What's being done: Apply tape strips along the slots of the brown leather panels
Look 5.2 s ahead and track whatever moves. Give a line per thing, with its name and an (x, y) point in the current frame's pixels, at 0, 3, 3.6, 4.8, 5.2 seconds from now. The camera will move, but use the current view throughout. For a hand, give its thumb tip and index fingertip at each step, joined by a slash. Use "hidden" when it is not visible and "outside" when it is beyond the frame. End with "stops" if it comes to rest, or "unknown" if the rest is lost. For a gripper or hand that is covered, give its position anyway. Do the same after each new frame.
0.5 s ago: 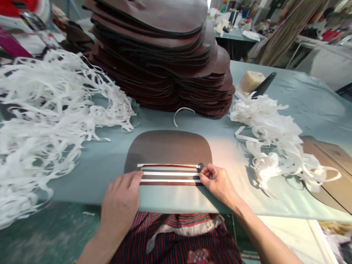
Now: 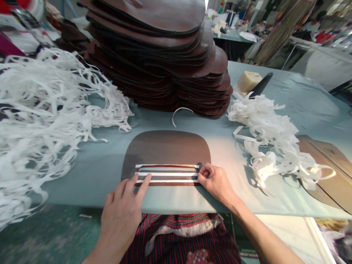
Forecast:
brown leather panel with slots: (166, 155) (172, 156) (171, 160) (175, 164) (174, 165)
white tape strip: (168, 174) (181, 177) (149, 172) (144, 167) (164, 180)
right hand: (202, 176)/(202, 178) (143, 170)/(143, 163) (161, 172)/(155, 167) (191, 193)/(182, 187) (183, 180)/(171, 172)

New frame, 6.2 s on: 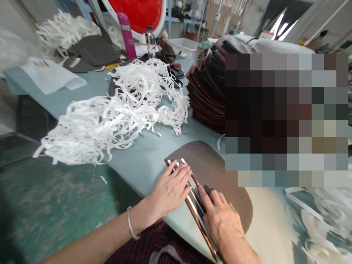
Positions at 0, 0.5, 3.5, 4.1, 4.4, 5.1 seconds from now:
brown leather panel with slots: hidden hidden outside hidden hidden (209, 209)
right hand: (214, 210)/(200, 188) (212, 210)/(201, 188) outside unknown

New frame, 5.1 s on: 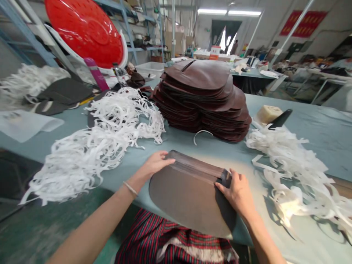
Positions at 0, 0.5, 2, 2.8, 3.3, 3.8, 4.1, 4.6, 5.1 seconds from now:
brown leather panel with slots: (193, 192) (193, 201) (189, 207) (185, 190) (198, 189) (183, 212) stops
wide white tape strip: hidden hidden hidden hidden hidden hidden (236, 179) (196, 190) (191, 190)
left hand: (175, 161)/(170, 157) (164, 179)/(169, 172) (150, 171)/(150, 161) unknown
right hand: (218, 183)/(229, 171) (224, 184)/(220, 181) (227, 181)/(231, 172) (217, 184)/(217, 178) (266, 172)/(257, 171) (262, 177)/(259, 179) (287, 175)/(281, 176) (215, 195)/(215, 203) (215, 195)/(217, 205)

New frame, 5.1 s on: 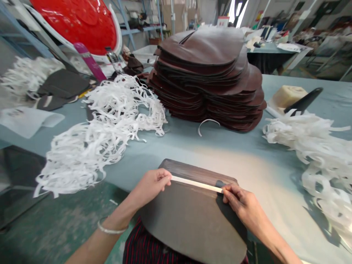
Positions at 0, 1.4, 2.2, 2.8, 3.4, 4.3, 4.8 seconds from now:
brown leather panel with slots: (193, 213) (193, 213) (193, 213) (193, 213) (193, 213) (193, 213) (182, 192)
wide white tape strip: (197, 184) (188, 162) (194, 173) (194, 172) (194, 170) (198, 172) (185, 162)
left hand: (172, 176)/(170, 183) (193, 158)/(189, 162) (171, 164)/(170, 170) (171, 163)/(169, 169) (172, 163)/(168, 169) (176, 172)/(178, 164) (175, 170)/(177, 160)
right hand: (224, 190)/(226, 201) (200, 177)/(196, 172) (219, 179)/(221, 187) (220, 177)/(222, 185) (221, 177)/(222, 182) (225, 180)/(222, 177) (205, 168)/(208, 171)

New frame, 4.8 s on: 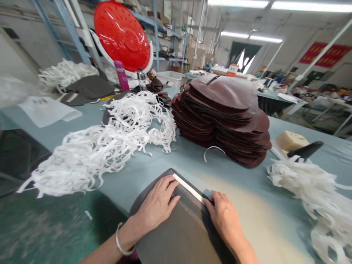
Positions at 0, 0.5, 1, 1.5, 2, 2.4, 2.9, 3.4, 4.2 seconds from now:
brown leather panel with slots: (179, 224) (180, 224) (182, 237) (177, 239) (174, 239) (170, 235) (169, 235) (172, 238) (184, 235)
wide white tape strip: (189, 188) (205, 203) (194, 194) (191, 192) (198, 201) (192, 193) (191, 194) (190, 192) (189, 189)
left hand: (177, 196)/(181, 184) (169, 187)/(177, 174) (169, 187)/(177, 176) (173, 192)/(184, 186) (176, 192)/(185, 185) (200, 218)/(210, 205) (205, 227)/(218, 216) (210, 237)/(219, 223) (193, 221)/(203, 212)
right hand: (208, 200)/(210, 204) (179, 181)/(173, 176) (219, 225)/(211, 213) (204, 204)/(196, 199) (230, 234)/(223, 226) (230, 229)/(226, 231) (233, 237)/(227, 234) (233, 241)/(226, 241) (209, 203)/(207, 204)

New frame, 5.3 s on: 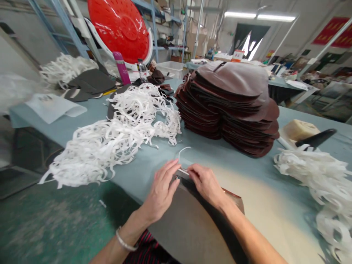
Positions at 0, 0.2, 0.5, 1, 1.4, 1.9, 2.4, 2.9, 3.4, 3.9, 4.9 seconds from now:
brown leather panel with slots: (195, 221) (195, 221) (195, 221) (195, 221) (195, 221) (195, 221) (195, 221) (195, 221) (195, 217) (190, 207) (188, 203)
narrow white tape strip: (180, 158) (196, 190) (201, 199) (200, 197) (200, 196) (199, 196) (198, 197) (195, 195) (197, 192) (190, 184) (208, 198)
left hand: (176, 179)/(182, 168) (186, 189)/(187, 192) (180, 190)/(177, 196) (177, 183)/(175, 188) (175, 180)/(173, 185) (176, 179)/(173, 184) (174, 193)/(182, 184) (179, 202)/(190, 190) (179, 193)/(188, 184) (174, 173)/(172, 158) (171, 177)/(179, 169)
right hand: (192, 170)/(189, 174) (209, 195)/(209, 203) (229, 214)/(228, 220) (226, 210)/(228, 219) (227, 210)/(228, 215) (226, 210)/(229, 216) (233, 217)/(233, 217) (232, 216)/(232, 216) (214, 204)/(210, 206) (203, 195)/(202, 190) (181, 176)/(176, 172)

